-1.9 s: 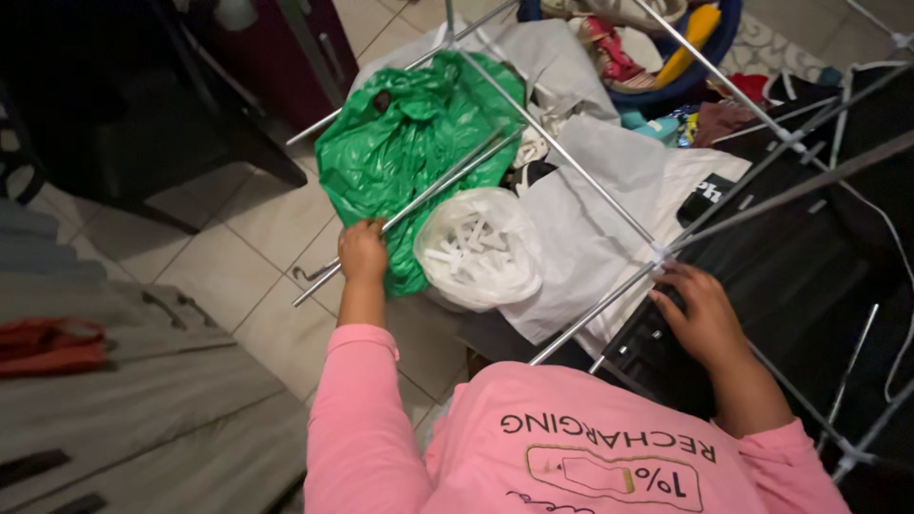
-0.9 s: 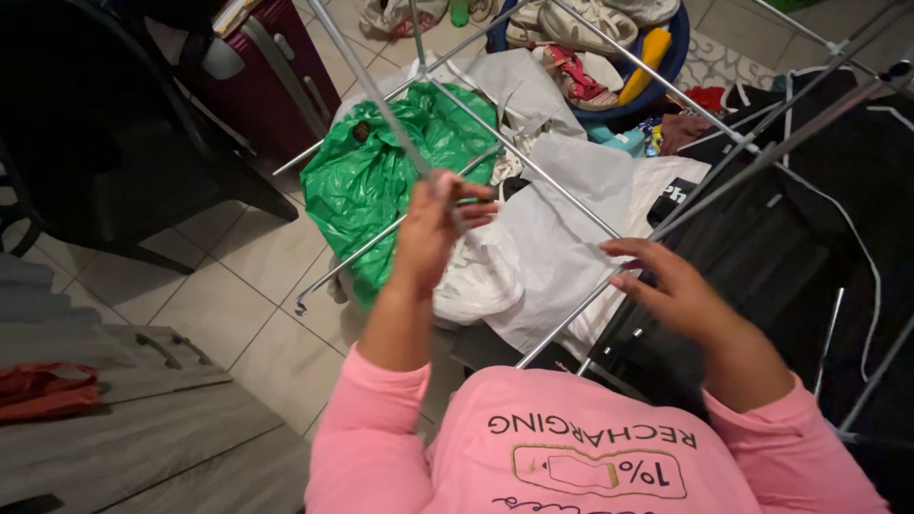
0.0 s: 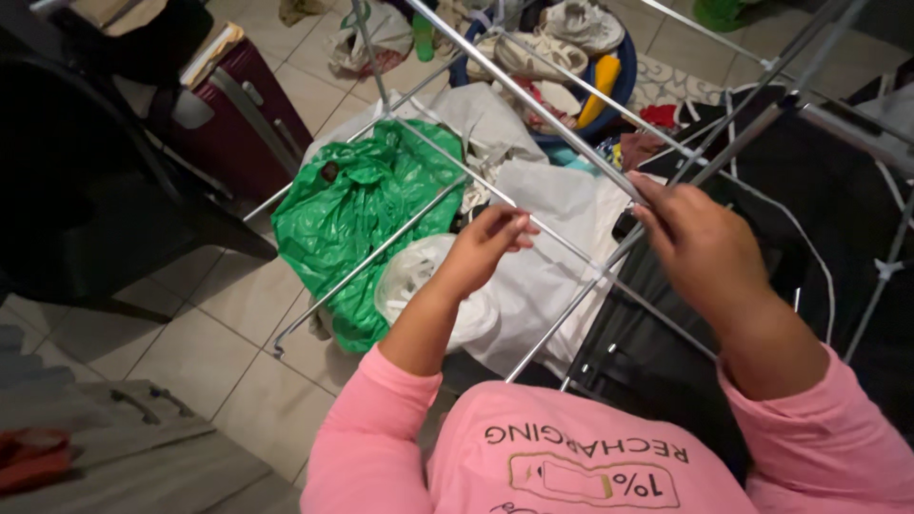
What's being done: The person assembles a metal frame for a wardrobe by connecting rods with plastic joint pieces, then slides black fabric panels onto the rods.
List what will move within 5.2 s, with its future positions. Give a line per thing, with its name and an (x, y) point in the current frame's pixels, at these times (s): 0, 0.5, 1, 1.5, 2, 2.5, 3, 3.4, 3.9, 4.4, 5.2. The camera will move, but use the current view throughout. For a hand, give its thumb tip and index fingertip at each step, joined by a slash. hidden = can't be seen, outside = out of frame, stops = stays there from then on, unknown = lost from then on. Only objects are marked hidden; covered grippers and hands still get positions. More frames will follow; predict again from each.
straight silver metal rod: (521, 93) (516, 73) (563, 76) (581, 119) (578, 113) (431, 75) (484, 71) (479, 83) (489, 118) (478, 112) (472, 88)
left hand: (519, 223)/(526, 217) (468, 313)/(471, 311) (382, 378)/(386, 368) (315, 344)/(321, 334) (293, 238)/(291, 221) (331, 69)/(317, 39) outside outside outside outside outside
right hand: (633, 216)/(632, 180) (639, 179)/(634, 149) (640, 151)/(630, 128) (611, 176)/(611, 157) (649, 230)/(657, 210) (549, 207)/(550, 185) (558, 184)/(570, 185) (553, 184)/(567, 180) (521, 174)/(533, 158) (451, 110)/(459, 89) (443, 88)/(456, 73)

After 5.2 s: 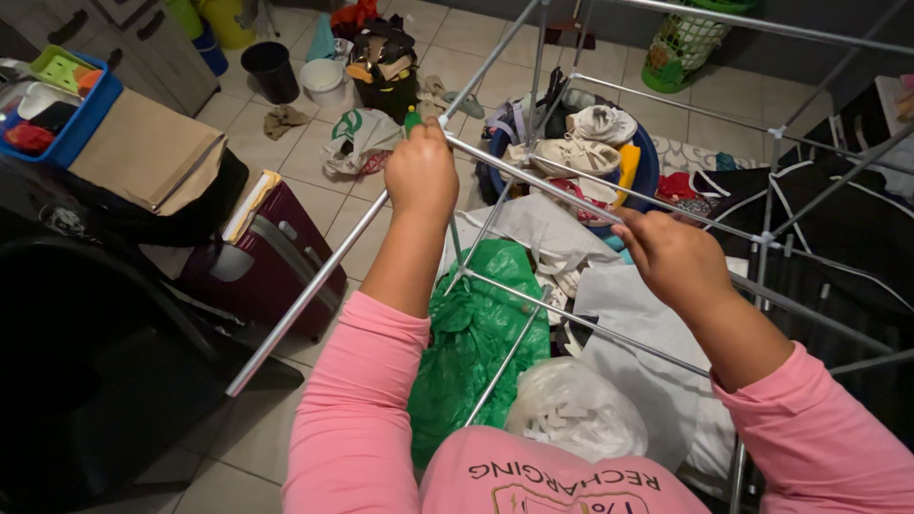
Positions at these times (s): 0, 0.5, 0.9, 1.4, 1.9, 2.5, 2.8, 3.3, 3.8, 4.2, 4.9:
straight silver metal rod: (628, 224) (631, 226) (635, 229) (638, 235) (657, 222) (681, 206) (698, 224) (703, 211) (725, 209) (802, 216) (761, 206)
left hand: (437, 145)/(428, 123) (450, 143)/(429, 127) (446, 142)/(431, 128) (448, 142)/(433, 127) (441, 142)/(438, 139) (441, 150)/(435, 136) (446, 148)/(436, 136) (446, 143)/(428, 105) (736, 240)/(759, 189) outside outside
right hand: (616, 233)/(621, 216) (619, 232)/(621, 217) (619, 233)/(624, 218) (617, 234)/(623, 218) (629, 226)/(635, 201) (629, 202)/(632, 199) (615, 210)/(636, 200) outside outside outside outside

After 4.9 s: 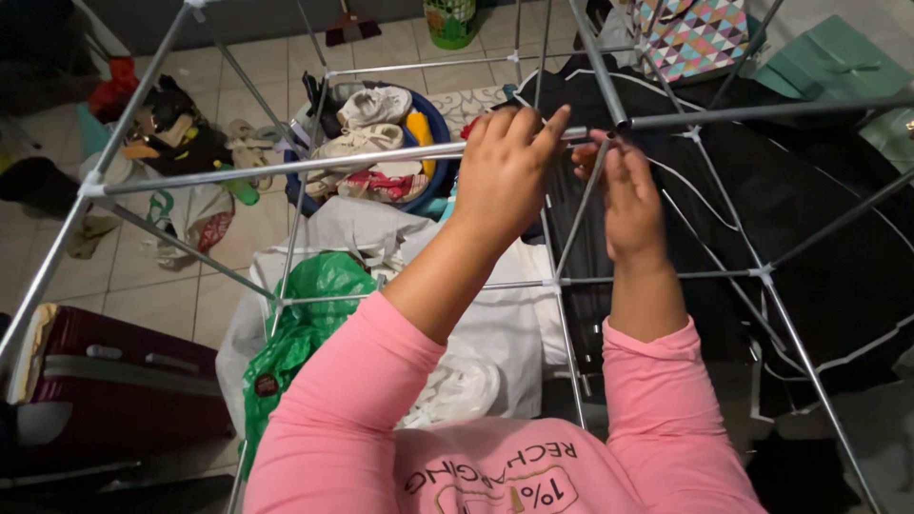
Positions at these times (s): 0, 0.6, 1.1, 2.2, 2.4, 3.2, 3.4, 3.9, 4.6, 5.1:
straight silver metal rod: (350, 161) (253, 171) stops
left hand: (545, 152)/(565, 102) (383, 307)/(367, 273) (350, 418)/(323, 402) (356, 436)/(350, 425) (359, 431)/(355, 418) (437, 357)/(442, 342) (441, 354)/(444, 336) (437, 353)/(429, 343) (410, 363)/(411, 350) (402, 373)/(411, 354)
right hand: (619, 154)/(599, 136) (603, 300)/(600, 288) (560, 263)/(567, 246) (551, 276)/(553, 264) (549, 288)/(553, 271) (507, 399)/(511, 375) (519, 400)/(520, 381) (536, 407)/(531, 383) (452, 360)/(449, 351) (467, 337)/(478, 333)

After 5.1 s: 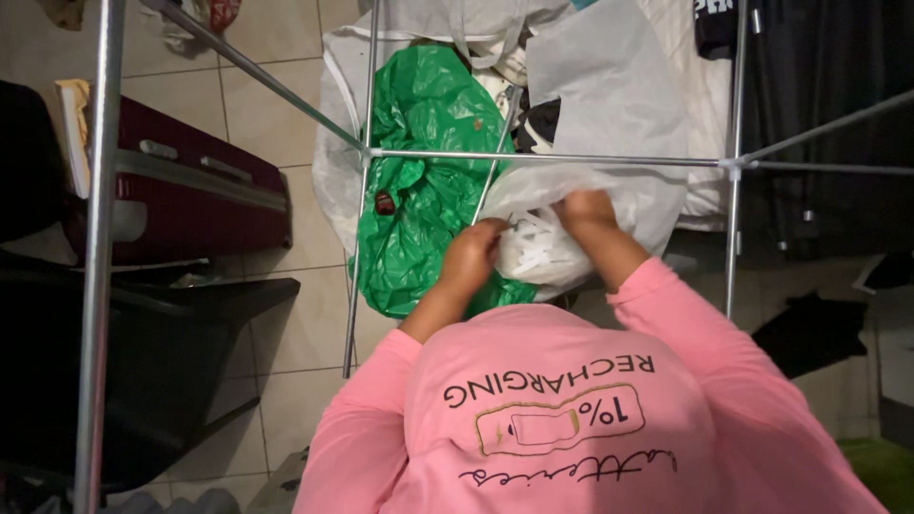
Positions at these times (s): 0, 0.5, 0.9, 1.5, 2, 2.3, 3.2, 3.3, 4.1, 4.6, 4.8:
left hand: (491, 245)/(504, 226) (518, 226)/(517, 221) (518, 224)/(520, 215) (497, 224)/(505, 218) (519, 230)/(520, 217) (512, 243)/(510, 230) (497, 219)/(495, 208) (508, 224)/(511, 204) (501, 221)/(504, 217) (530, 254)/(527, 238) (523, 262)/(526, 244)
right hand: (552, 202)/(564, 198) (557, 216)/(555, 202) (542, 240)/(535, 224) (540, 241)/(540, 216) (540, 234)/(543, 212) (556, 228)/(557, 216) (560, 233)/(565, 218) (558, 235)/(563, 218) (557, 242)/(560, 224) (552, 232)/(552, 216) (551, 234)/(552, 215)

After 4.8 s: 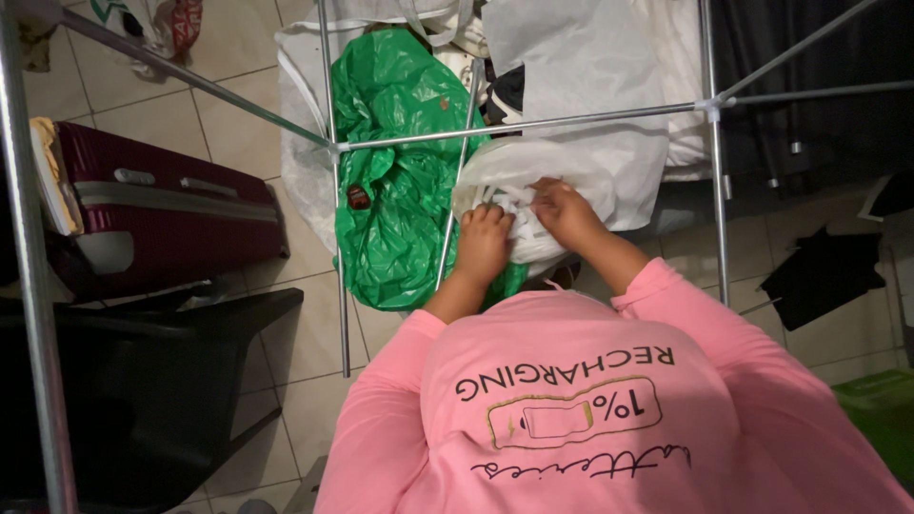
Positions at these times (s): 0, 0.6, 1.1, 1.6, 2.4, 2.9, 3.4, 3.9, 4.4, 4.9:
white plastic joint connector: hidden (519, 216) (532, 208) (500, 203) (503, 195) (537, 172) (793, 28) outside outside outside
left hand: (512, 240)/(513, 220) (507, 231)/(509, 211) (507, 227)/(509, 213) (495, 211)/(490, 198) (502, 208)/(498, 184) (512, 204)/(511, 177) (676, 127)/(712, 83) (806, 71)/outside (809, 15)/outside outside
right hand: (537, 207)/(536, 188) (535, 228)/(527, 208) (535, 211)/(529, 202) (532, 218)/(532, 202) (504, 198)/(497, 179) (536, 177)/(537, 158) (773, 41)/outside (842, 14)/outside (797, 26)/outside outside

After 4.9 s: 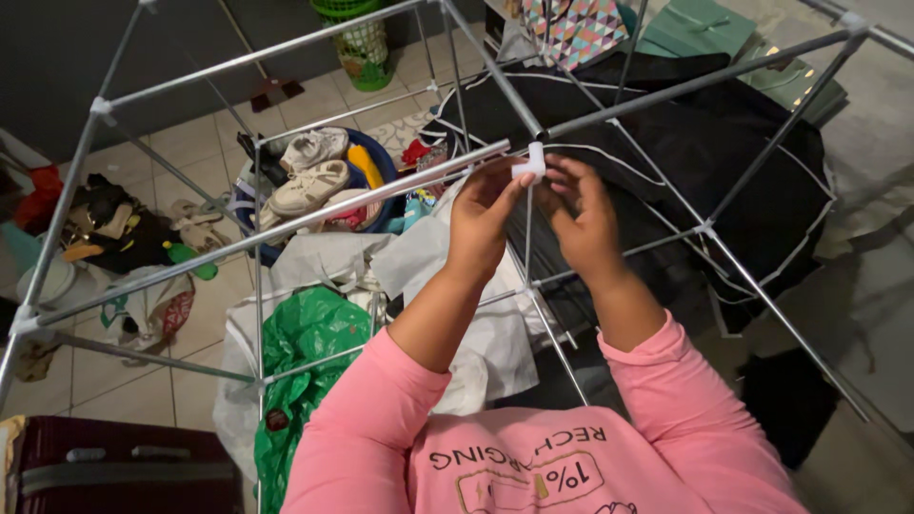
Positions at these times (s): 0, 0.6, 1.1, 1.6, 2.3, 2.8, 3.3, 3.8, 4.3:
straight silver metal rod: (283, 228) (283, 228) (283, 228) (283, 228) (307, 247) (301, 251) (296, 250) stops
white plastic joint connector: (531, 163) (530, 162) (525, 161) (523, 161) (515, 163) (513, 164) (513, 165) (514, 162) (519, 167)
right hand: (541, 197)/(556, 165) (539, 203)/(533, 187) (530, 204)/(526, 191) (529, 209)/(526, 194) (525, 211)/(519, 199) (522, 213)/(518, 202) (524, 214)/(518, 202) (526, 215)/(520, 203) (528, 215)/(526, 205)

